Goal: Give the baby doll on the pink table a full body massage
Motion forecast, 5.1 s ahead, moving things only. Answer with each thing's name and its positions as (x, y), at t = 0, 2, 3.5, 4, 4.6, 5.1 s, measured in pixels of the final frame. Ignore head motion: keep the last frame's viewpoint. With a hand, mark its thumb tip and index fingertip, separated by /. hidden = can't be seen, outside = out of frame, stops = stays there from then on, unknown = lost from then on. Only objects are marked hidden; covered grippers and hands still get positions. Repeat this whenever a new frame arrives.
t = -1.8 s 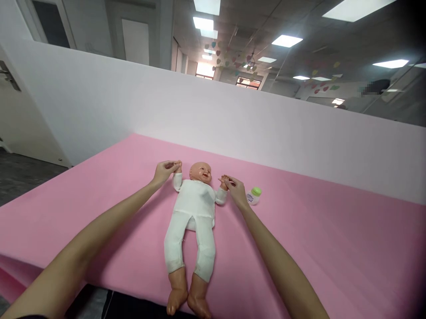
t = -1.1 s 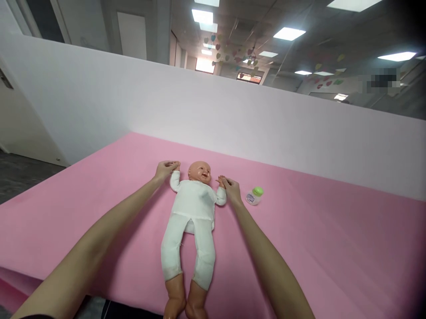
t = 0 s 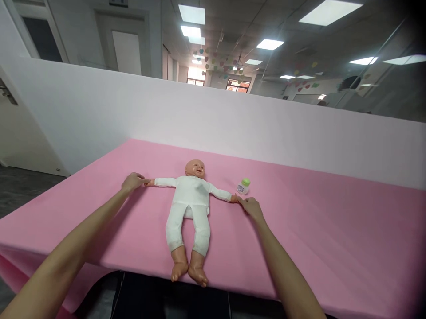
left hand: (150, 182)/(144, 179) (195, 169)/(211, 166) (190, 189)/(184, 180) (196, 197)/(199, 185) (190, 186)/(184, 177) (196, 202)/(196, 188)
right hand: (237, 196)/(243, 206) (190, 187)/(195, 167) (201, 194)/(206, 186) (192, 199)/(188, 186) (200, 190)/(205, 183) (195, 199)/(193, 188)

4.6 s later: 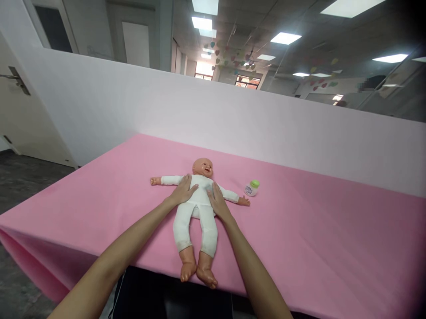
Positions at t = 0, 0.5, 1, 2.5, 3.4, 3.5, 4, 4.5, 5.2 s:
left hand: (198, 185)/(191, 176) (205, 202)/(204, 187) (207, 188)/(202, 178) (199, 185)/(193, 177) (204, 189)/(202, 179) (202, 188)/(198, 178) (180, 204)/(185, 199) (184, 274)/(190, 255) (168, 258)/(166, 240)
right hand: (208, 190)/(213, 182) (203, 199)/(201, 187) (200, 190)/(201, 178) (207, 189)/(211, 181) (202, 190)/(203, 180) (204, 190)/(206, 180) (242, 194)/(245, 193) (240, 193)/(245, 196) (245, 190)/(243, 197)

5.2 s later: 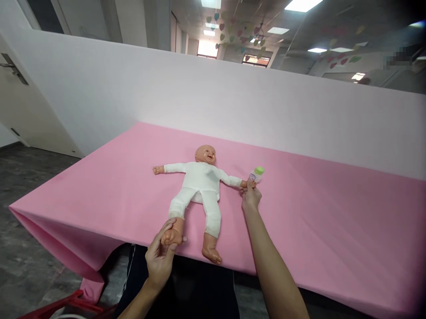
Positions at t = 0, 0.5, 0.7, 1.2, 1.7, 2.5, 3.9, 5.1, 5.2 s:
left hand: (173, 239)/(171, 224) (165, 214)/(170, 202) (180, 196)/(183, 195) (191, 190)/(192, 192) (154, 223)/(161, 218) (189, 190)/(190, 190) (186, 185)/(189, 183) (175, 191)/(177, 192) (181, 188)/(185, 186)
right hand: (249, 176)/(247, 183) (248, 168)/(244, 170) (223, 167)/(221, 166) (208, 177)/(201, 176) (250, 171)/(250, 179) (204, 170)/(199, 169) (205, 162)/(206, 163) (231, 158)/(232, 165) (220, 157)/(221, 163)

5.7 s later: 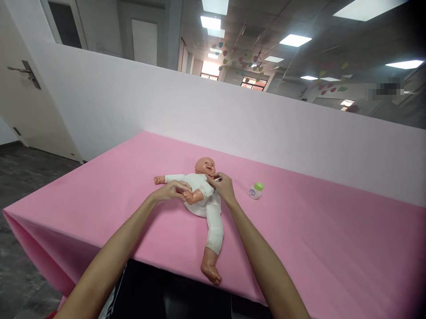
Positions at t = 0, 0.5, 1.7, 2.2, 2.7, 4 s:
left hand: (188, 200)/(189, 199) (162, 225)/(167, 222) (176, 206)/(178, 205) (158, 226)/(161, 225) (185, 205)/(188, 204) (156, 228)/(158, 232)
right hand: (208, 175)/(210, 179) (242, 188)/(246, 192) (225, 171)/(229, 180) (245, 190)/(247, 192) (218, 172)/(220, 179) (245, 188)/(248, 192)

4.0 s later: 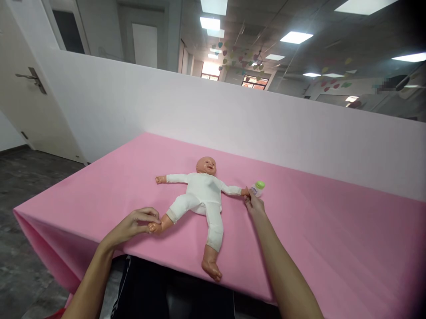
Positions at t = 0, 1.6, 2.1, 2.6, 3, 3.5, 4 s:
left hand: (158, 226)/(159, 230) (168, 248)/(174, 245) (173, 259)/(181, 250) (172, 258)/(177, 240) (165, 181)/(161, 182) (168, 177)/(162, 176) (170, 169)/(168, 169)

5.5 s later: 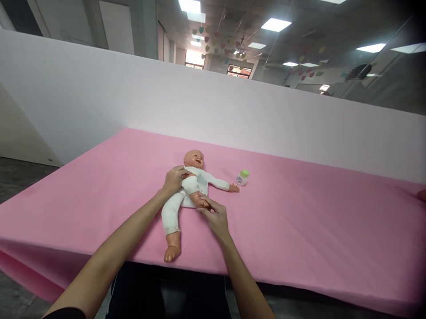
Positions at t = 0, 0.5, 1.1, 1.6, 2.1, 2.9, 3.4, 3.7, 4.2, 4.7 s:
left hand: (191, 175)/(192, 175) (155, 168)/(152, 171) (189, 171)/(188, 169) (190, 174)/(190, 172) (152, 170)/(149, 176) (192, 177)/(195, 177) (164, 163)/(163, 164) (147, 170)/(149, 174) (184, 170)/(183, 169) (187, 179)/(191, 178)
right hand: (198, 208)/(199, 195) (224, 253)/(223, 238) (209, 217)/(207, 203) (203, 211)/(202, 197) (224, 254)/(222, 238) (202, 209)/(199, 196) (221, 236)/(219, 220) (223, 252)/(219, 236) (215, 221)/(214, 206) (199, 210)/(198, 198)

